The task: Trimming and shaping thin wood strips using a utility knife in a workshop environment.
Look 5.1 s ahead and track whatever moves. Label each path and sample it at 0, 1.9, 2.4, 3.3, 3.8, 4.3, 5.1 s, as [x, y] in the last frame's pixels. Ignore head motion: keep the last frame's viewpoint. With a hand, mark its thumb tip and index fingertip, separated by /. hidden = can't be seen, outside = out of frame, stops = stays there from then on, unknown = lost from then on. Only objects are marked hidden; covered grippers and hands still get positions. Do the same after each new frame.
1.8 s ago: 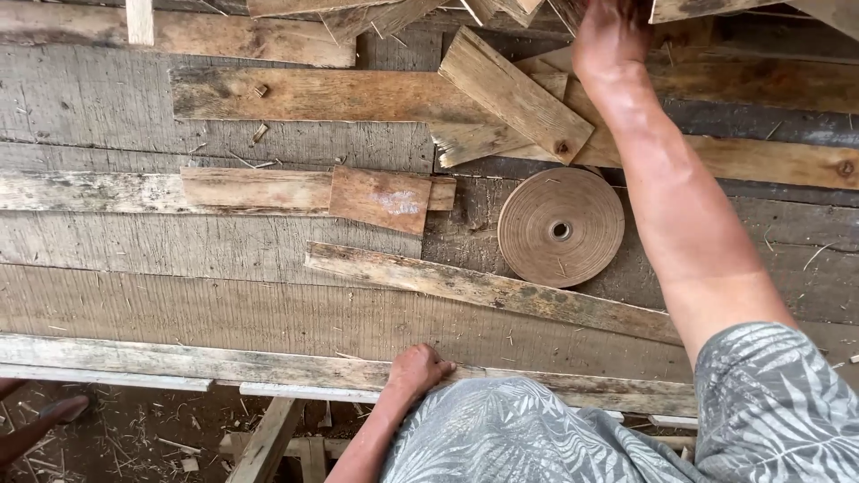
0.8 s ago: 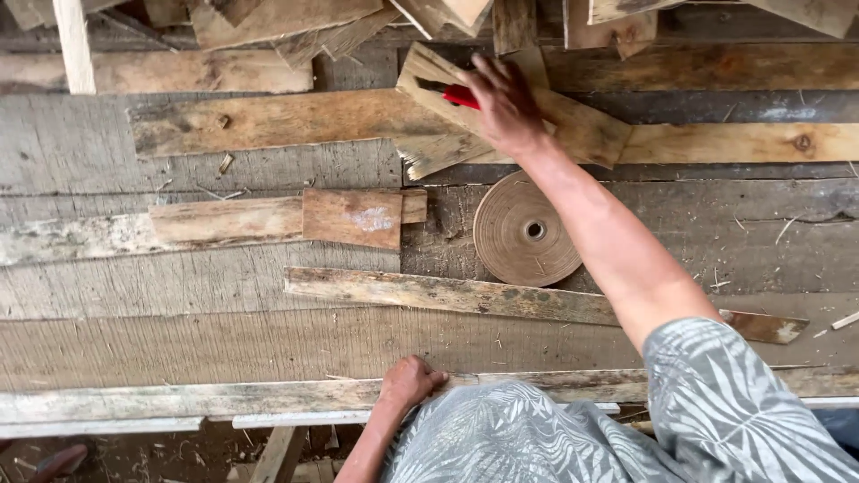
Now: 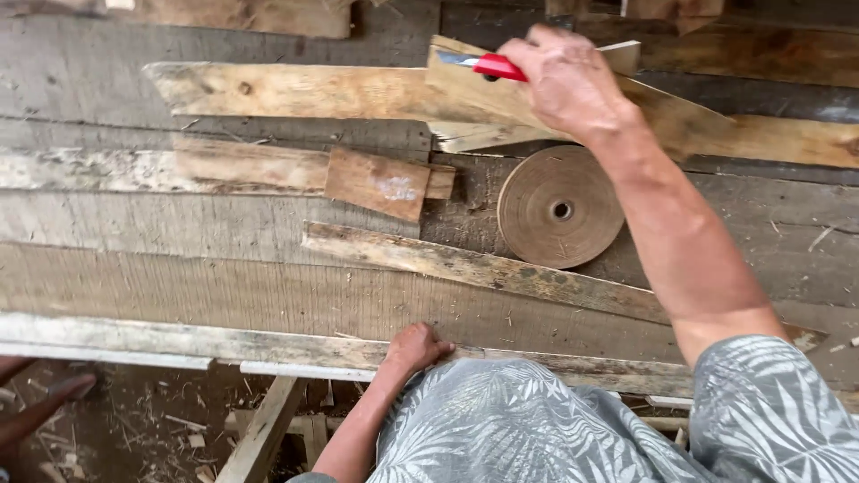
red utility knife: [494, 66] [638, 222] [478, 125] [534, 197] [557, 263] [626, 229] [670, 236]
short tan strip with a knot at one end: [503, 91] [617, 188] [478, 87] [519, 152] [510, 250] [495, 271] [495, 271]
long orange-tan strip with a dark end and knot: [356, 93] [400, 160] [400, 160] [400, 160] [400, 160] [400, 160] [367, 243]
wide pale wood piece with a jagged end: [510, 127] [546, 218] stops
short tan strip with a dark smudge: [664, 118] hidden [616, 237] [616, 237] [616, 237] [616, 237] [622, 226]
left hand: [455, 347]/[433, 358] outside [367, 247]/[347, 229] [374, 232]/[354, 210] [363, 187]/[310, 168] [361, 183]/[337, 132] [323, 265]/[301, 216]
right hand: [520, 80]/[507, 63] [604, 232]/[618, 226] [450, 118]/[460, 123] [506, 209]/[520, 212] [557, 272]/[551, 264] [604, 254]/[641, 217] [660, 242]/[671, 241]

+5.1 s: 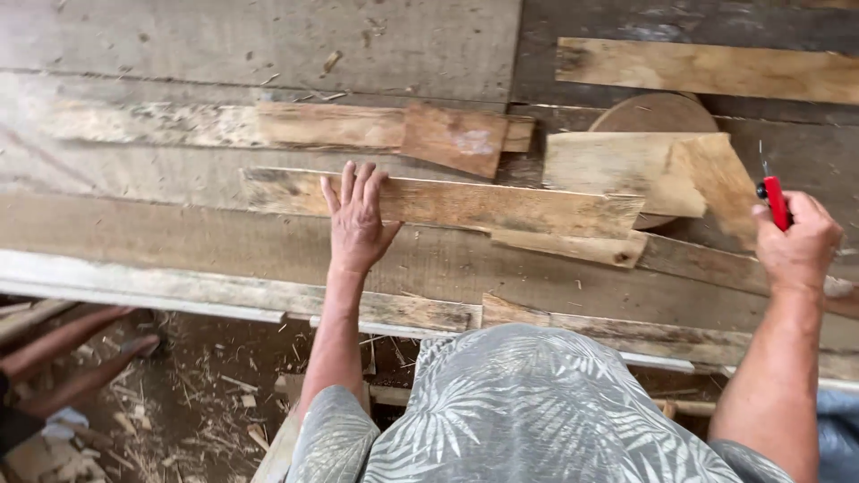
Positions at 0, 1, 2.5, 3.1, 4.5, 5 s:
red utility knife: [773, 199] [564, 134] [585, 201] [560, 228] [485, 207] [495, 206]
long orange-tan strip with a dark end and knot: [443, 204] [411, 204] stops
short tan strip with a dark smudge: [725, 185] [726, 161] stops
short reddish wood piece with a white stain: [454, 140] [454, 140] [482, 162] [432, 220] [434, 212] [452, 222]
smooth pale wood strip: [376, 129] [379, 136] [417, 192] [393, 204] [367, 174] [373, 168]
mottled brown strip with a yellowish end: hidden hidden [410, 180] [406, 194] [392, 170] [395, 163]
left hand: [399, 225]/[383, 173] [359, 140]/[349, 125] [296, 203]/[268, 195] [375, 197]/[377, 185] [397, 189]/[385, 177] [400, 185]/[387, 172]
right hand: [761, 205]/[774, 204] [551, 154]/[558, 132] [555, 196]/[563, 203] [542, 265]/[539, 239] [481, 247]/[478, 204] [481, 238]/[490, 225]

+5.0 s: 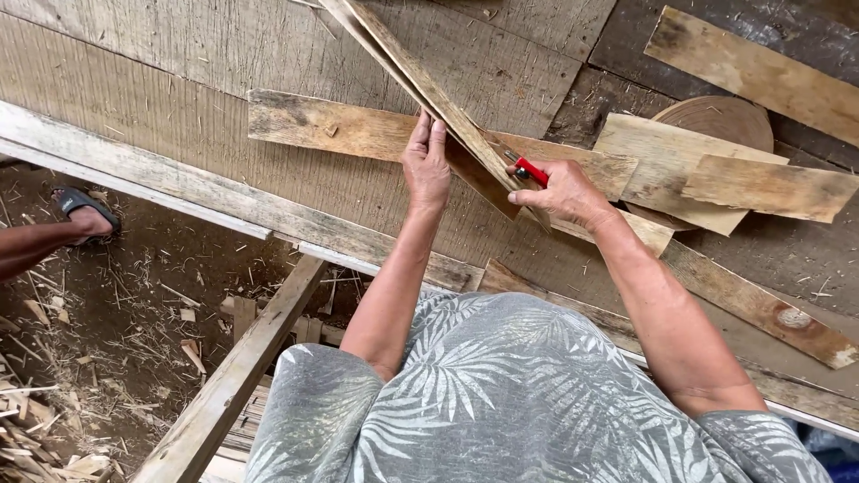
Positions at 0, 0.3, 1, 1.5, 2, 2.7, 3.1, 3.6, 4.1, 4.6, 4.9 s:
red utility knife: [530, 172] [528, 172] [516, 166] [515, 172] [545, 162] [612, 123] [604, 63] [666, 113] [674, 123] [668, 129] [677, 127]
smooth pale wood strip: [416, 94] [416, 89] [484, 99] [484, 97] [469, 126] [398, 74] stops
mottled brown strip with a yellowish end: [436, 97] [439, 94] [491, 93] [495, 92] [518, 114] [636, 54] outside outside outside outside outside
left hand: [435, 123]/[422, 104] [437, 123]/[424, 99] [495, 144]/[487, 106] [490, 160]/[480, 109] [470, 167]/[459, 134] [443, 123]/[453, 111] [484, 46]/[484, 30] outside outside outside outside
right hand: [507, 201]/[518, 189] [507, 196]/[512, 175] [489, 176]/[497, 157] [493, 177]/[495, 181] [525, 170]/[526, 173] [573, 121]/[584, 120] [576, 53]/[582, 55] [637, 108]/[641, 96] [644, 116]/[648, 105] [638, 124]/[645, 112] [642, 123]/[650, 111]

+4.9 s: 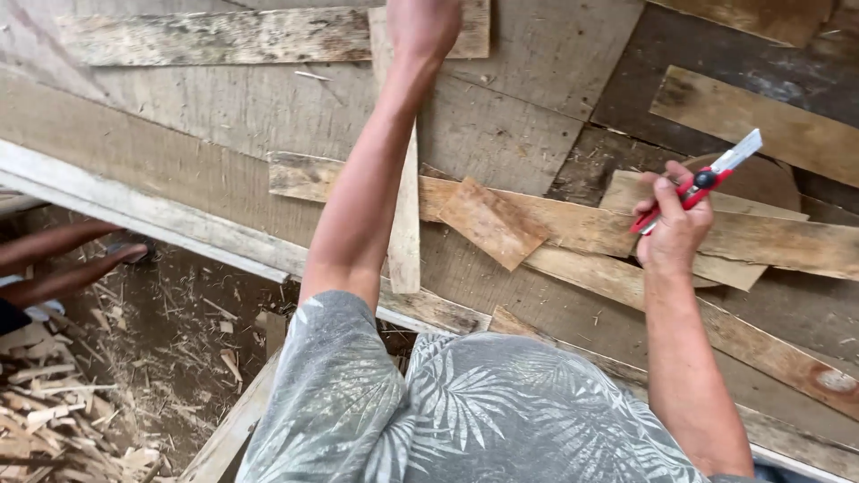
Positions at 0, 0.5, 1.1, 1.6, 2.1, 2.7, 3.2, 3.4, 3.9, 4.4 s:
red utility knife: [698, 185] [694, 178] [694, 175] [595, 219] [595, 282] [678, 270] [728, 283] [737, 264] [751, 226] [753, 219]
short tan strip with a knot at one end: [591, 274] [591, 274] [591, 274] [591, 274] [600, 271] [636, 253] [677, 276] [665, 268] stops
long orange-tan strip with a dark end and knot: [440, 201] [440, 201] [440, 201] [448, 199] [428, 233] [431, 244] [419, 229] [422, 221] stops
short tan strip with a dark smudge: [792, 246] [792, 246] [792, 246] [792, 246] [792, 246] [792, 246] [792, 246] [792, 246] [812, 236] [793, 236]
short reddish wood piece with a white stain: [493, 223] [493, 223] [493, 223] [492, 218] [478, 263] [468, 270] [472, 255] [478, 241] [478, 248] [478, 248]
smooth pale wood strip: [401, 154] [396, 137] [311, 142] [326, 154] stops
left hand: [424, 12]/outside [421, 143]/[376, 135] [352, 108]/[334, 91] [458, 228]/[460, 174] [451, 246]/[446, 228] [436, 245]/[440, 237] [443, 244]/[446, 222] [465, 228]/[458, 189] [513, 170]/[506, 125] [511, 175]/[507, 128]
right hand: [659, 179]/[669, 166] [652, 175]/[662, 162] [651, 172]/[660, 160] [591, 223]/[589, 208] [590, 287]/[588, 271] [661, 282]/[674, 269] [711, 305]/[713, 298] [728, 274]/[738, 253] [724, 242]/[777, 201] [723, 239]/[773, 200]

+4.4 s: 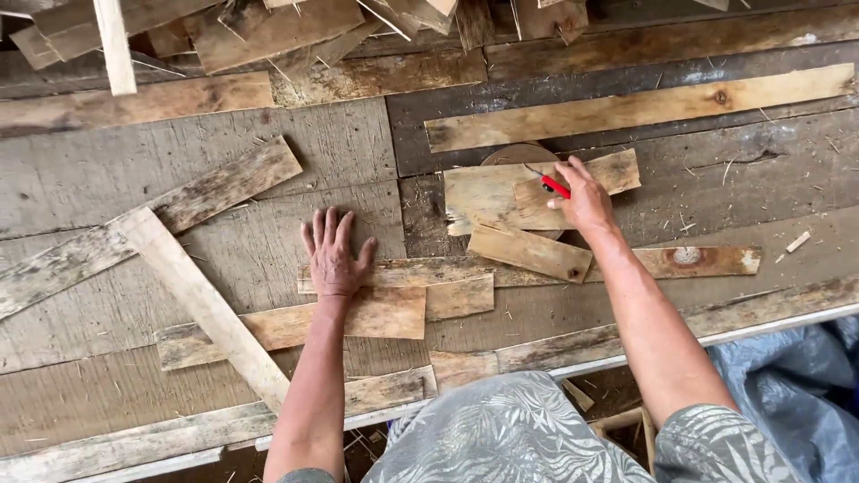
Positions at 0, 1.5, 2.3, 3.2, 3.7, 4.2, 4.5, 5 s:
red utility knife: [553, 185] [520, 79] [477, 97] [494, 149] [512, 94] [513, 98] stops
mottled brown strip with a yellowish end: [380, 76] [380, 76] [380, 76] [380, 76] [380, 76] [405, 39] [395, 55] [379, 77]
dark weathered wood strip: [474, 24] [488, 25] hidden outside outside outside outside hidden
left hand: [375, 242]/[350, 212] [376, 239]/[351, 214] [377, 241]/[353, 214] [372, 243]/[350, 212] [359, 118]/[347, 80] [370, 95]/[366, 77] [370, 91]/[372, 76] [334, 118]/[296, 100]
right hand: [548, 207]/[554, 167] [495, 64]/[500, 65] [456, 103]/[461, 103] [489, 160]/[492, 146] [505, 100]/[513, 95] [505, 104]/[509, 99] [508, 100]/[516, 103] [510, 103]/[519, 105]

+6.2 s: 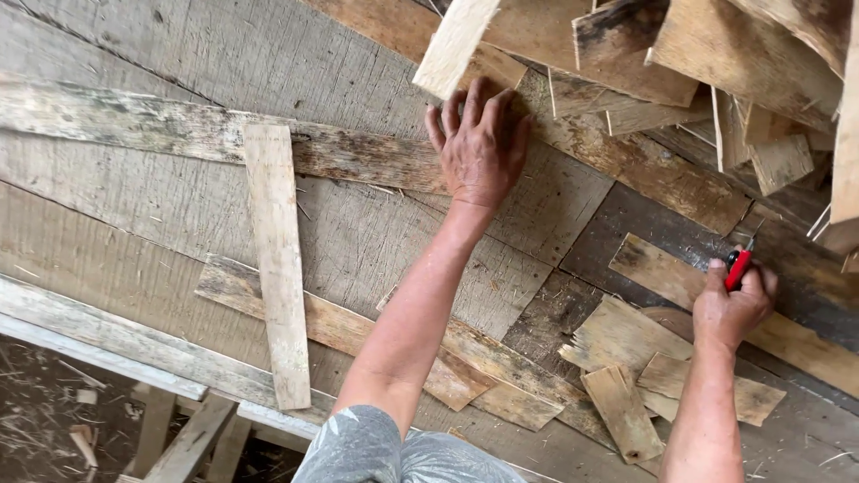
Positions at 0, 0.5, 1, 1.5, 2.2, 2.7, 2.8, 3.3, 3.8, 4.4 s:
red utility knife: [738, 267] [740, 267] [716, 253] [751, 264] [741, 238] [734, 234] [735, 233] [724, 236] [714, 278] [743, 234]
mottled brown strip with a yellowish end: [631, 158] [631, 158] [631, 158] [614, 152] [607, 147] stops
left hand: [530, 121]/[508, 95] [514, 119]/[512, 90] [608, 188]/[630, 165] [713, 231]/[732, 214] [703, 222]/[732, 212] [707, 221]/[736, 212] [702, 218]/[730, 210] [699, 216]/[729, 209] [709, 217]/[735, 210] [715, 217]/[741, 210]
right hand: [719, 262]/[729, 262] [721, 261]/[730, 259] [701, 252]/[728, 250] [732, 262]/[743, 258] [722, 259]/[764, 230] [718, 254]/[757, 226] [715, 258]/[758, 227] [691, 278]/[744, 241] [699, 299]/[735, 270] [724, 257]/[769, 225]

